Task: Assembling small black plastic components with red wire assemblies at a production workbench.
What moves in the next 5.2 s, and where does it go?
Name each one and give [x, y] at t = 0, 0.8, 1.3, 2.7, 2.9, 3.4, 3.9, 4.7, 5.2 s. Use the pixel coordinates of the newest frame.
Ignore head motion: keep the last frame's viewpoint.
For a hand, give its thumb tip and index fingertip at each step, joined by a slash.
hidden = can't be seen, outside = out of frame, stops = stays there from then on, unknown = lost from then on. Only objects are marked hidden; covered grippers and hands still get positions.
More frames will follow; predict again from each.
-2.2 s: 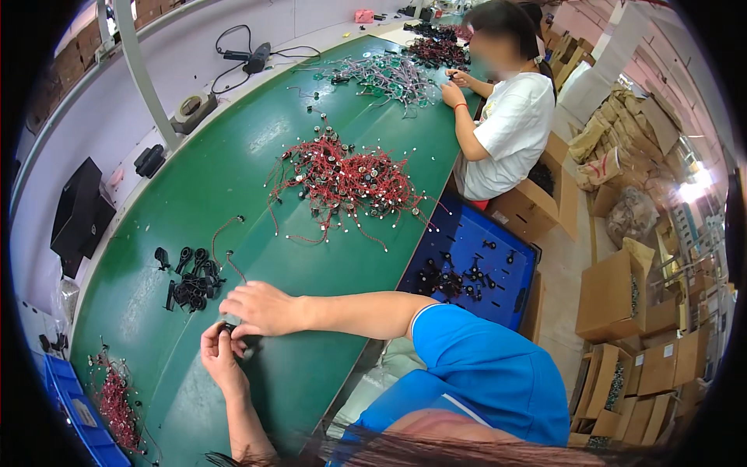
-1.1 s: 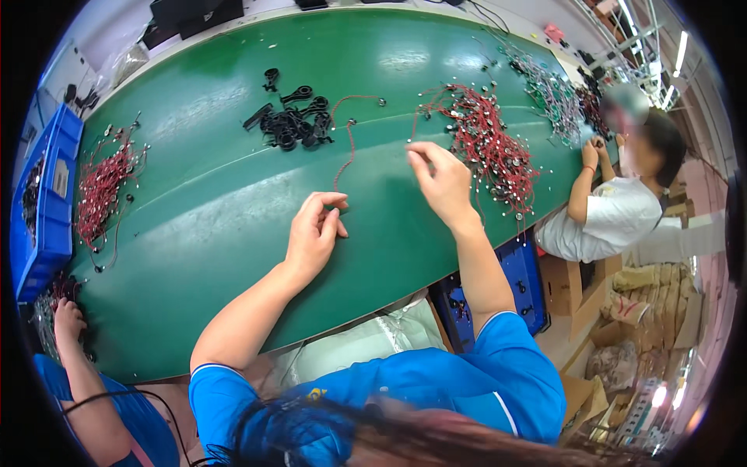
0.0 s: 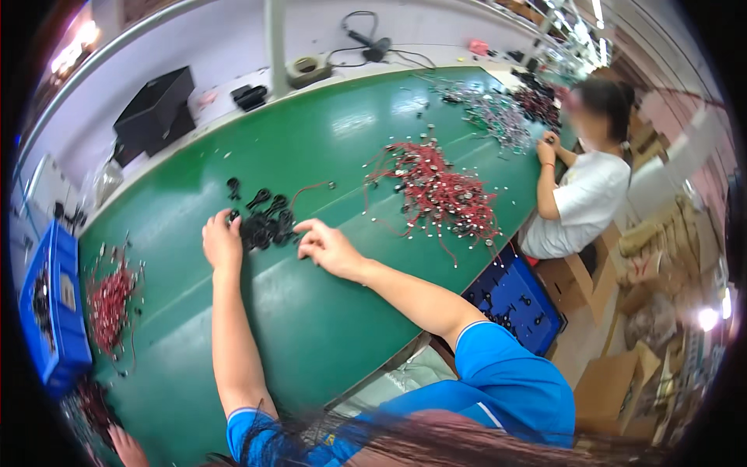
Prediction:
red wire with small round component: [299, 241] [310, 262] [306, 262] [298, 280] [299, 280] [296, 282] [299, 284] [303, 288] [326, 311]
black plastic ring housing: [232, 217] [246, 242] [257, 283] [300, 279] [297, 278] [295, 278] [297, 280] [299, 281] [302, 287]
left hand: [236, 222]/[228, 214] [252, 256]/[249, 242] [259, 287]/[255, 266] [298, 286]/[298, 271] [295, 286]/[291, 270] [297, 288]/[290, 274] [301, 289]/[297, 274] stops
right hand: [306, 248]/[298, 234] [304, 260]/[313, 250] [306, 261]/[314, 254] [310, 275]/[313, 271] [313, 279]/[315, 277] [309, 283]/[311, 285] [312, 284]/[313, 284] [314, 294]/[318, 286] [311, 294]/[306, 281]

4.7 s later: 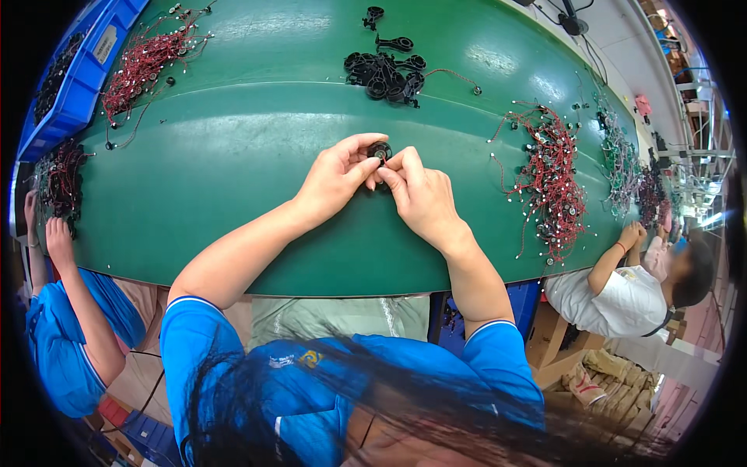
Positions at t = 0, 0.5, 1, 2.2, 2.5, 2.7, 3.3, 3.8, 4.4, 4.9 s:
red wire with small round component: [383, 163] [389, 203] [506, 283] hidden hidden hidden hidden hidden hidden hidden
black plastic ring housing: [378, 152] [377, 160] [507, 284] hidden hidden hidden hidden hidden hidden hidden
red wire with small round component: [449, 72] [449, 72] [449, 72] [449, 70] [421, 98] [371, 123] [448, 147] [391, 150] [384, 148] [384, 155]
black plastic ring housing: hidden hidden hidden [370, 94] [376, 137] [360, 156] [364, 145] [380, 150] stops
left hand: [372, 162]/[386, 145] [373, 168]/[383, 147] [365, 111]/[382, 96] [377, 107]/[386, 91] [392, 139]/[396, 128] [367, 137]/[374, 132] [357, 145]/[367, 130] [374, 158]/[391, 138] [368, 152]/[380, 126] [375, 161]/[382, 135]
right hand: [383, 176]/[393, 171] [382, 174]/[386, 157] [509, 296]/[516, 273] [458, 88]/[457, 93] [416, 113]/[415, 116] [383, 125]/[385, 126] [372, 153]/[386, 119] [395, 157]/[399, 143] [391, 161]/[391, 164] [388, 164]/[387, 173]

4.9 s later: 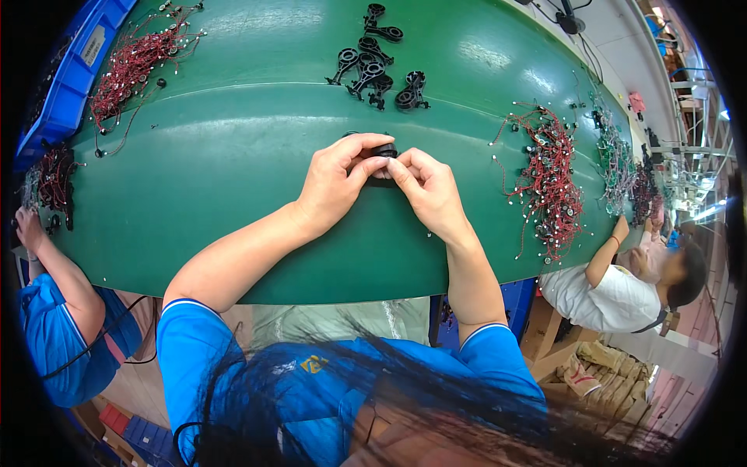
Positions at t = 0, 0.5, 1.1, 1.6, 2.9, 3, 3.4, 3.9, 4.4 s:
red wire with small round component: [388, 159] [390, 155] [382, 160] [401, 176] hidden hidden hidden hidden hidden
black plastic ring housing: [383, 152] [386, 150] [376, 150] [395, 164] hidden hidden hidden hidden hidden
black plastic ring housing: hidden hidden hidden hidden [337, 56] [339, 54] [353, 33] [377, 128] [395, 143]
red wire with small round component: hidden hidden hidden hidden [487, 118] [484, 115] [387, 130] [401, 142] [401, 152]
left hand: [378, 165]/[386, 139] [383, 163]/[392, 144] [374, 160]/[382, 147] [383, 147]/[386, 126] [337, 55]/[327, 41] [339, 56]/[329, 42] [355, 44]/[345, 26] [376, 135]/[380, 108] [393, 156]/[394, 135]
right hand: [391, 168]/[390, 177] [395, 163]/[394, 175] [387, 168]/[394, 181] [413, 175]/[411, 160] [501, 117]/[501, 115] [495, 115]/[497, 112] [402, 135]/[405, 131] [407, 152]/[402, 153] [401, 157]/[399, 165]

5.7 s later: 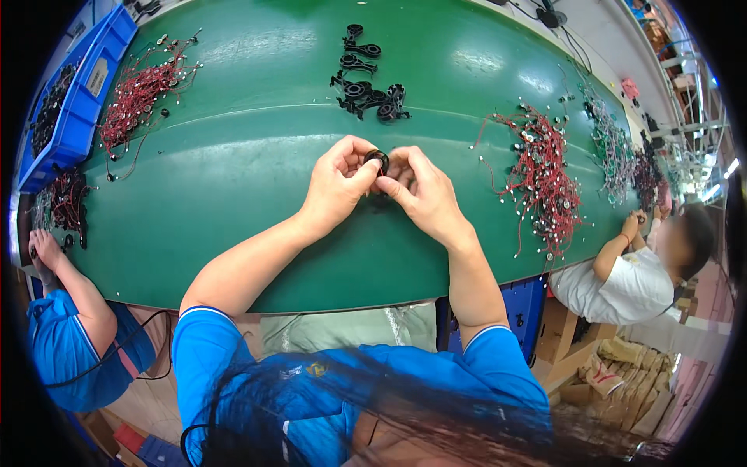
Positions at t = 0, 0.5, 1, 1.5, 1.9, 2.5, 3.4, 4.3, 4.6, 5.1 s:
black plastic ring housing: [376, 162] [529, 263] hidden hidden hidden hidden hidden hidden hidden hidden
red wire with small round component: [382, 170] [526, 265] hidden hidden hidden hidden hidden hidden hidden hidden
black plastic ring housing: [387, 173] [387, 173] [407, 175] [394, 185] [397, 178] [375, 182] [358, 151] [370, 154] [369, 160] [389, 181]
red wire with small round component: hidden hidden hidden hidden [528, 130] [563, 147] [386, 159] [386, 163] [379, 170] [411, 179]
left hand: [378, 168]/[379, 156] [365, 162]/[371, 136] [368, 169]/[375, 157] [375, 171]/[387, 160] [374, 168]/[388, 155] [374, 168]/[387, 155] [369, 158]/[380, 138] [376, 167]/[381, 147] [372, 167]/[376, 151] [388, 172]/[394, 158]
right hand: [388, 179]/[389, 172] [522, 274]/[529, 256] [527, 197]/[527, 186] [517, 137]/[519, 133] [519, 128]/[523, 120] [570, 140]/[568, 132] [390, 166]/[381, 173] [385, 175]/[383, 189] [382, 183]/[385, 193] [399, 179]/[399, 164]

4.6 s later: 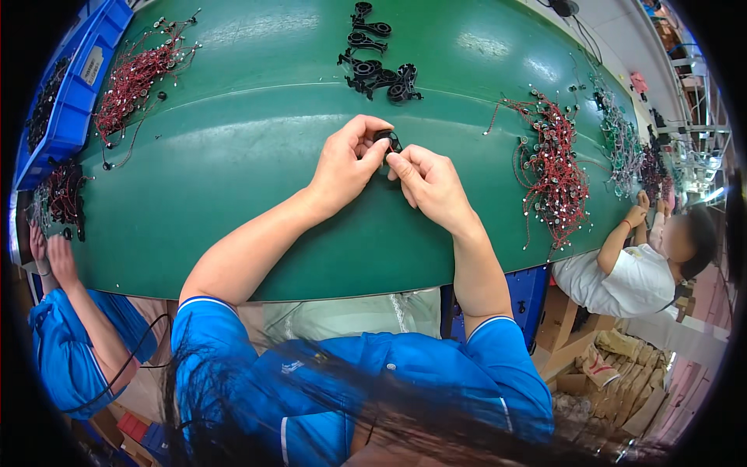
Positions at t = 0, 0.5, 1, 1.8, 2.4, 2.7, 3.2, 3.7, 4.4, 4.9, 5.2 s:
black plastic ring housing: [386, 142] [410, 154] hidden hidden hidden hidden hidden hidden hidden hidden hidden
red wire with small round component: [390, 152] [422, 162] hidden hidden hidden hidden hidden hidden hidden hidden hidden
black plastic ring housing: hidden hidden hidden [363, 137] [382, 146] [381, 141] [387, 139] [381, 140] [396, 154] [385, 163] [385, 166]
red wire with small round component: hidden hidden hidden hidden [391, 145] [390, 149] [392, 147] [387, 148] [402, 169] [393, 169] [393, 167]
left hand: [382, 148]/[386, 132] [399, 154]/[405, 139] [356, 71]/[374, 57] [365, 144]/[373, 123] [375, 147]/[384, 127] [375, 146]/[383, 127] [386, 150]/[390, 126] [380, 148]/[385, 130] [391, 160]/[400, 144] [380, 169]/[394, 150] [385, 174]/[395, 158]
right hand: [393, 165]/[395, 175] [411, 161]/[410, 146] [557, 275]/[563, 262] [519, 139]/[526, 138] [391, 155]/[389, 147] [400, 156]/[401, 156] [398, 157]/[401, 156] [389, 160]/[398, 154] [402, 168]/[409, 159] [393, 174]/[398, 172] [398, 177]/[398, 179]

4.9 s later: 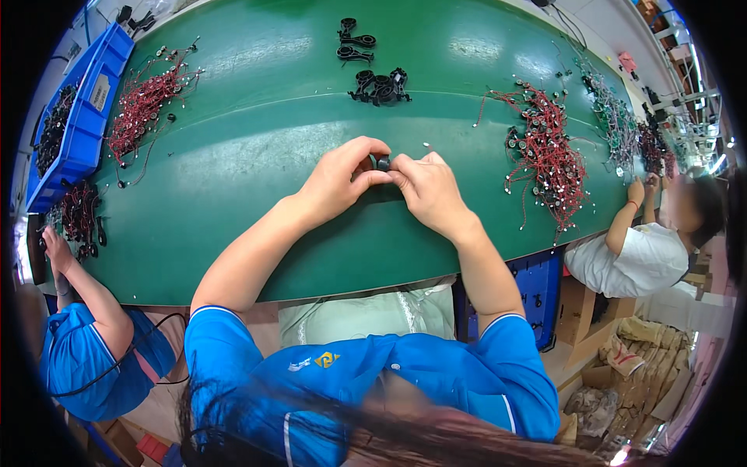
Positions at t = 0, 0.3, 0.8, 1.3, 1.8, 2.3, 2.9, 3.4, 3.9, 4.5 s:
black plastic ring housing: [381, 162] [380, 164] [374, 143] [378, 144] [384, 148] [377, 143] [381, 147] hidden hidden hidden
red wire with small round component: [389, 167] [388, 164] [399, 140] [388, 151] [391, 151] [382, 151] [390, 157] hidden hidden hidden
black plastic ring housing: hidden hidden hidden hidden hidden hidden hidden hidden [348, 83] [392, 91]
left hand: [377, 168]/[387, 149] [380, 170]/[388, 155] [366, 147]/[377, 123] [376, 158]/[383, 126] [380, 161]/[388, 130] [377, 153]/[380, 134] [381, 151]/[382, 138] [350, 71]/[341, 64] [360, 90]/[350, 82] [391, 103]/[399, 86]
right hand: [390, 172]/[394, 170] [394, 173]/[394, 175] [401, 157]/[398, 156] [395, 163]/[397, 162] [398, 161]/[401, 163] [389, 158]/[396, 160] [396, 161]/[396, 142] [559, 254]/[568, 243] [500, 143]/[511, 136] [502, 134]/[509, 133]

